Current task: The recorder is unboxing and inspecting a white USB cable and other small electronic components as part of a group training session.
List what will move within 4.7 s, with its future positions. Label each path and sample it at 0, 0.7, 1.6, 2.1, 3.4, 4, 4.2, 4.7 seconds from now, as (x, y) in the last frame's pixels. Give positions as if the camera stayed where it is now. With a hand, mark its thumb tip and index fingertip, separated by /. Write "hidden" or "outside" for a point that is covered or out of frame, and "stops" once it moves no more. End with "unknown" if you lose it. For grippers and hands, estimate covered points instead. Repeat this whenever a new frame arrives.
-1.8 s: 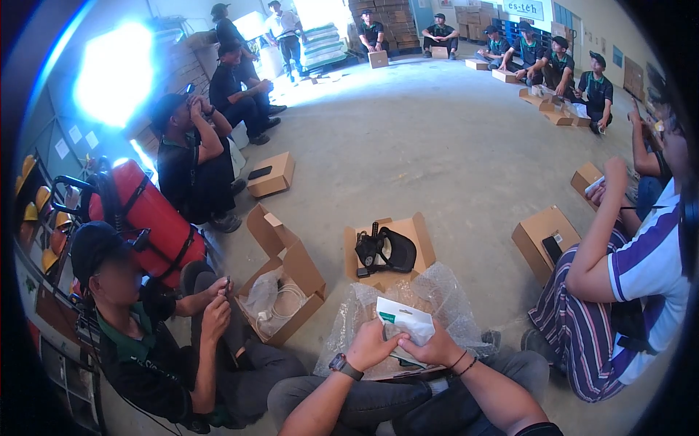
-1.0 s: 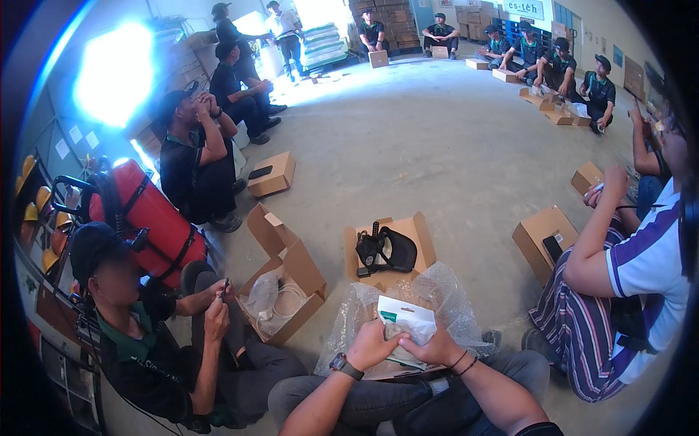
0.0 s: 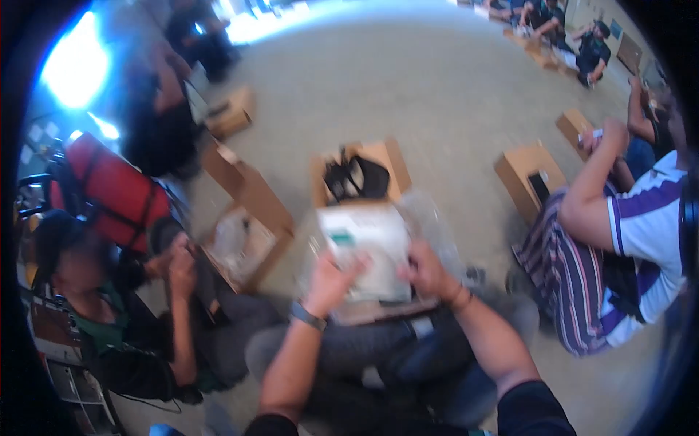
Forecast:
white USB cable in white and green pouch: (367, 253) (271, 226) (256, 224) (266, 221) (276, 205) (279, 207) (285, 210) (287, 209)
black smartphone: hidden (371, 264) (363, 263) (384, 263) (402, 362) stops
left hand: (366, 259)/(361, 252) (247, 235)/(253, 222) (233, 237)/(245, 220) (245, 230)/(257, 216) (262, 209)/(275, 200) (268, 210)/(273, 201) (272, 214)/(278, 203) (270, 214)/(278, 204)
right hand: (391, 271)/(386, 255) (385, 288)/(386, 280) (383, 273)/(376, 249) (402, 281)/(408, 256) (457, 339)/(456, 324) outside outside outside

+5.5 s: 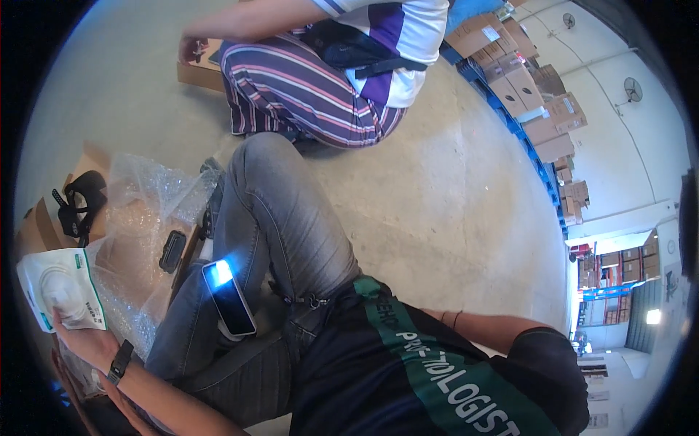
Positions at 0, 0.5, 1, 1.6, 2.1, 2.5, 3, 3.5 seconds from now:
white USB cable in white and green pouch: (62, 290) (63, 295) (58, 295) (59, 300) (62, 299) (62, 294) (85, 266) (107, 234)
left hand: (57, 309)/(55, 296) (57, 314)/(56, 299) (56, 320)/(54, 301) (54, 326)/(52, 302) (56, 321)/(55, 298) (57, 315)/(56, 291) (76, 286)/(83, 279) (98, 245)/(103, 244)
right hand: (398, 317)/(391, 322) (404, 306)/(404, 302) (405, 294)/(402, 292) (403, 302)/(400, 300) (402, 300)/(399, 297) (402, 295)/(394, 292) (222, 230)/(214, 231) (109, 219)/(117, 217)

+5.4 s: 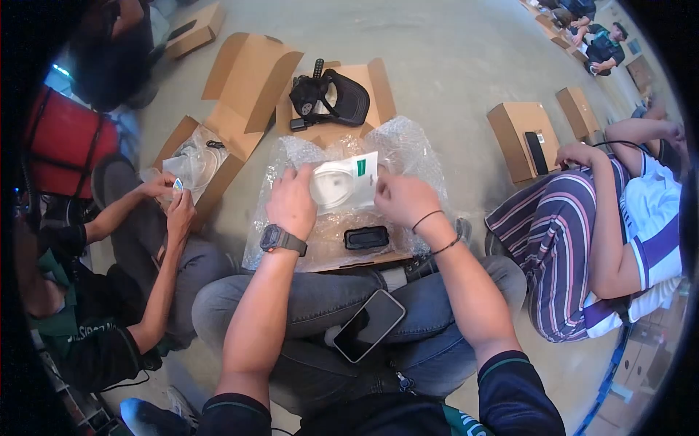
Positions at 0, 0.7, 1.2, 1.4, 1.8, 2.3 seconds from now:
white USB cable in white and green pouch: (343, 183) (352, 202) (347, 201) (347, 198) (352, 187) (352, 187)
small black plastic holder: (366, 238) (366, 238) (366, 238) (366, 238) (373, 233) (393, 234)
left hand: (303, 190)/(312, 174) (320, 206)/(336, 184) (346, 227)/(351, 218) (344, 226)/(350, 218) (374, 207)/(367, 198) (394, 207)/(393, 209)
right hand: (386, 195)/(390, 184) (382, 204)/(390, 195) (378, 235)/(377, 227) (375, 234)/(374, 227) (384, 219)/(388, 217) (515, 343)/(518, 343)

